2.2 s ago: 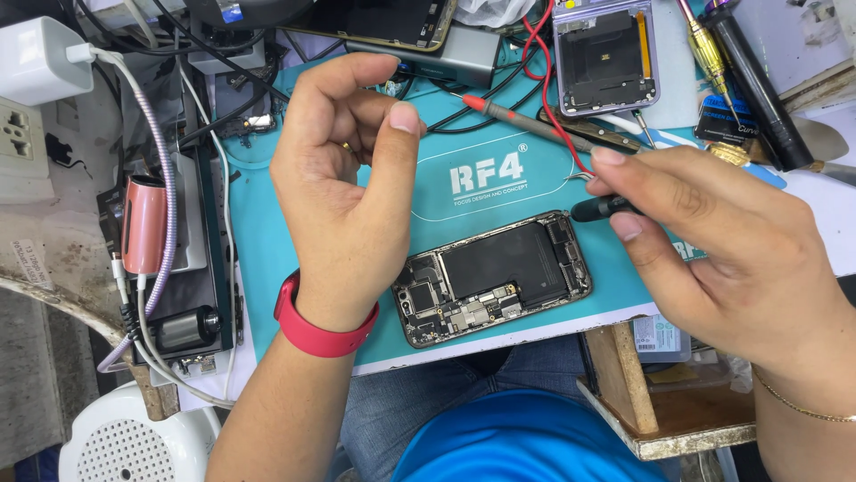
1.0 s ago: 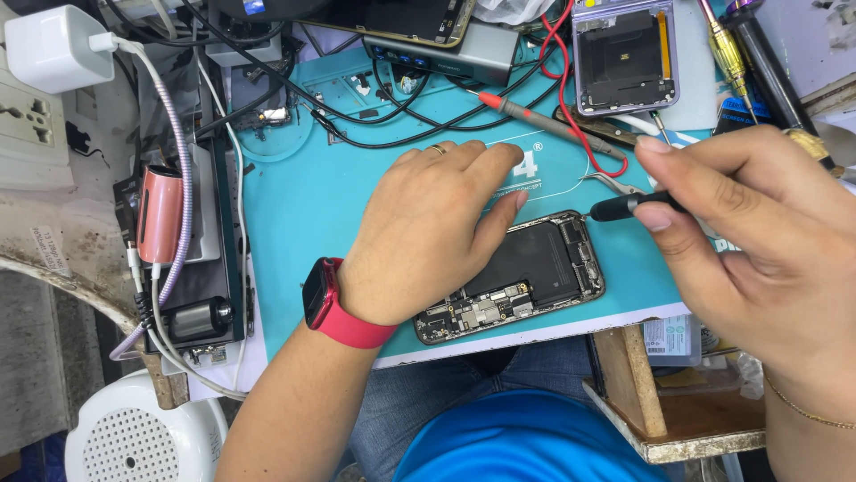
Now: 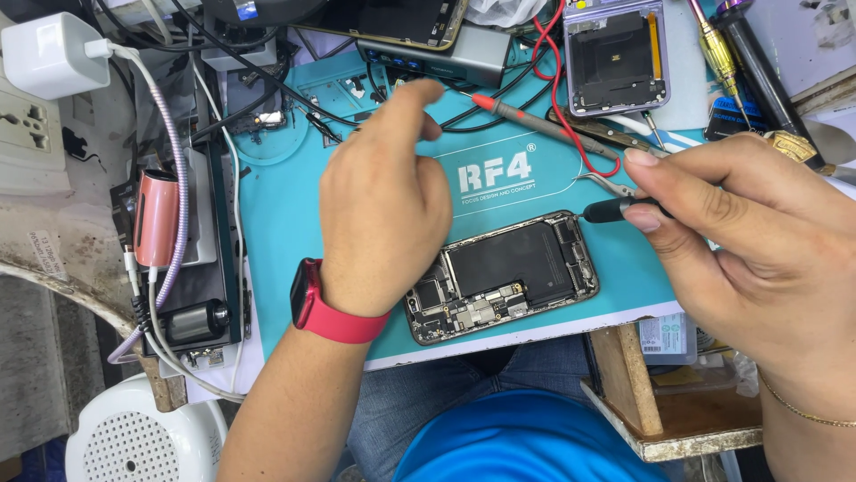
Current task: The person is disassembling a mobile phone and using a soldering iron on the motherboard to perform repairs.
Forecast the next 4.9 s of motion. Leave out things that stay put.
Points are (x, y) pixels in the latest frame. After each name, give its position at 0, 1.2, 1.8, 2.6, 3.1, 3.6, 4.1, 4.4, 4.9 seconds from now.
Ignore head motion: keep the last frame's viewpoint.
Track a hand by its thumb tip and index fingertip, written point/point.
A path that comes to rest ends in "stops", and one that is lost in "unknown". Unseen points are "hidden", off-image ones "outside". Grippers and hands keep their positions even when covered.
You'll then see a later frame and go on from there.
black precision screwdriver: (629, 209) (639, 208) (552, 181) (527, 176) (656, 167) (651, 184) (655, 189) (653, 191) (637, 195)
left hand: (404, 172)/(435, 98) (390, 153)/(408, 136) (359, 104)/(375, 83) (415, 119)/(427, 120) (523, 215)/(517, 192) (525, 207)/(516, 206) (525, 203)/(515, 205) (526, 201)/(516, 203) (415, 168)/(444, 166)
right hand: (638, 196)/(640, 157) (633, 209)/(632, 173) (586, 195)/(565, 189) (544, 187)/(531, 192) (700, 159)/(702, 116) (690, 182)/(694, 141) (696, 190)/(700, 149) (692, 192)/(699, 150) (654, 194)/(661, 133)

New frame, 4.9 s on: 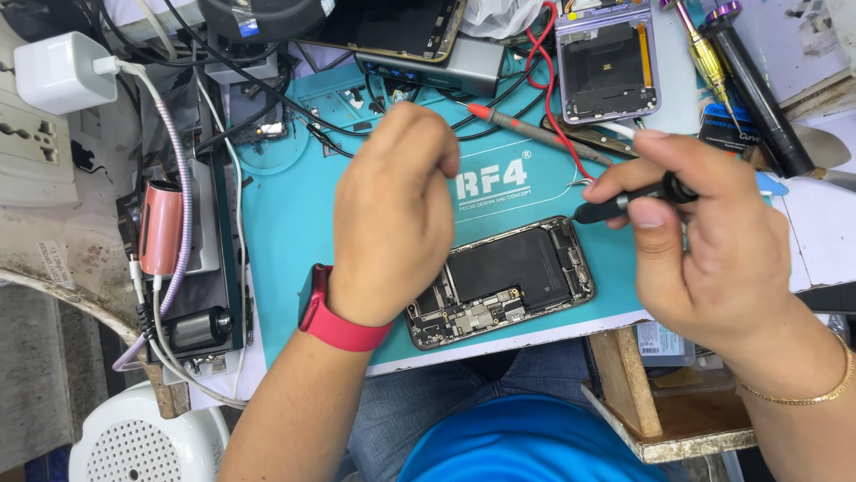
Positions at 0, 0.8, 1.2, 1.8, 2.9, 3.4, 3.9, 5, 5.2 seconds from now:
black precision screwdriver: (631, 202) (601, 211) (602, 206) (600, 207) (596, 213) (715, 128) hidden hidden hidden
purple disassembled flip phone: (606, 55) (606, 55) (606, 55) (606, 55) (606, 55) (606, 55) (606, 55) (606, 55) (593, 41)
left hand: (415, 178)/(443, 175) (411, 129)/(404, 93) (415, 133)/(410, 92) (421, 132)/(414, 96) (427, 136)/(419, 99) (425, 133)/(417, 95) (429, 137)/(420, 97) (401, 129)/(394, 97) (409, 133)/(401, 100)
right hand: (648, 201)/(652, 142) (592, 236)/(592, 159) (586, 230)/(598, 160) (611, 217)/(596, 154) (589, 237)/(586, 160) (693, 164)/(837, 46) (754, 131)/(717, 76) (605, 137)/(657, 54) (558, 121)/(612, 28)

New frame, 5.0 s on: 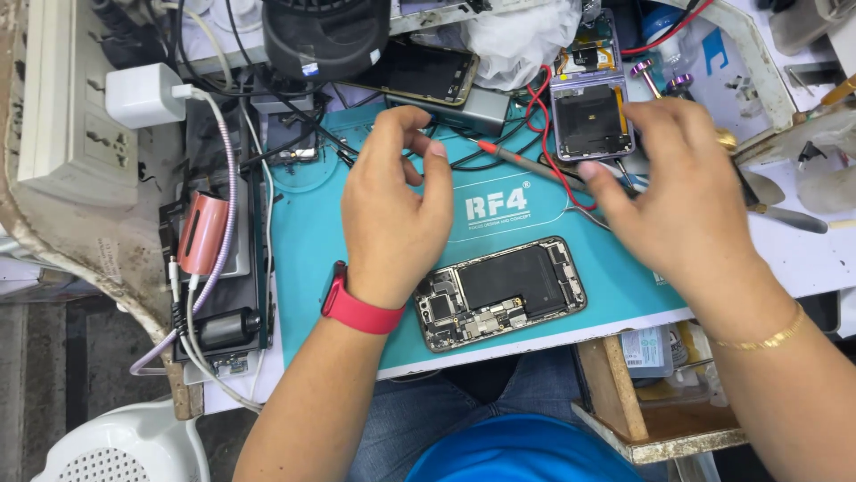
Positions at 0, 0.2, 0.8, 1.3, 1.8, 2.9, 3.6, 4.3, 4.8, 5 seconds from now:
grey test probe with red tip and lead: (532, 166) (532, 166) (532, 166) (532, 166) (550, 174) (711, 155) (654, 210) (667, 219) (624, 203) (622, 214)
black test probe with lead: (345, 159) (345, 159) (345, 159) (345, 159) hidden (378, 205) (411, 253) (423, 223) (460, 248) (485, 230)
opened phone with exposed motherboard: (500, 295) (500, 295) (500, 295) (500, 295) (500, 295) (500, 295) (498, 294) (498, 259) stops
purple disassembled flip phone: (588, 94) (582, 93) (607, 83) stops
blue and white toothbrush: hidden hidden (588, 156) (596, 143) (647, 183) stops
left hand: (433, 152)/(428, 126) (438, 155)/(431, 129) (442, 159)/(438, 132) (441, 156)/(438, 133) (295, 119)/(286, 94) (339, 216)/(364, 194) (395, 282)/(429, 265) (487, 317)/(441, 224) (456, 265)/(456, 214) (489, 243)/(486, 248)
right hand: (592, 168)/(631, 105) (553, 155)/(595, 85) (604, 146)/(592, 136) (614, 146)/(615, 126) (589, 198)/(582, 176) (747, 137)/(766, 101) (590, 249)/(579, 237) (592, 237)/(579, 233) (544, 224)/(550, 233) (546, 228)/(553, 235)

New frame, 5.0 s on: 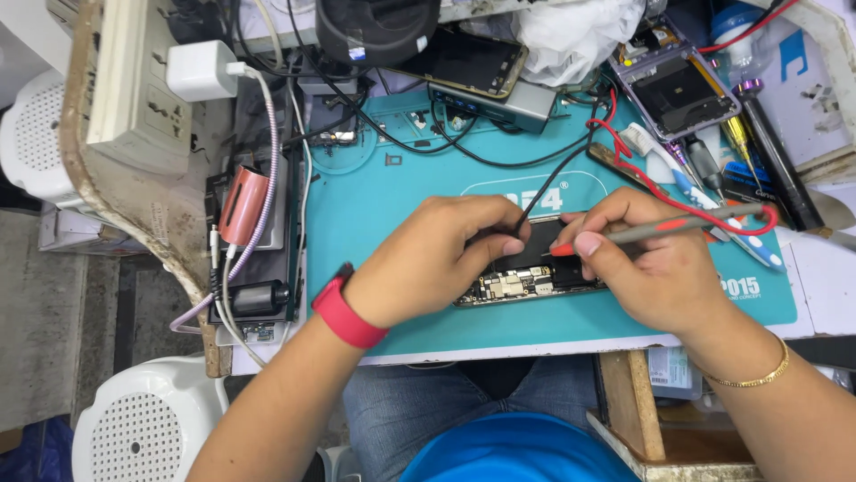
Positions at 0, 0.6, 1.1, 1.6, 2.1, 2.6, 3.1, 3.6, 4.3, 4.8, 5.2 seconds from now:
grey test probe with red tip and lead: (665, 226) (674, 239) (672, 236) (657, 249) stops
black test probe with lead: (516, 229) (520, 245) stops
left hand: (518, 243)/(515, 247) (518, 261)/(523, 253) stops
right hand: (580, 233)/(587, 241) (586, 247)/(601, 249) (581, 245)/(601, 245) (570, 255)/(582, 255) stops

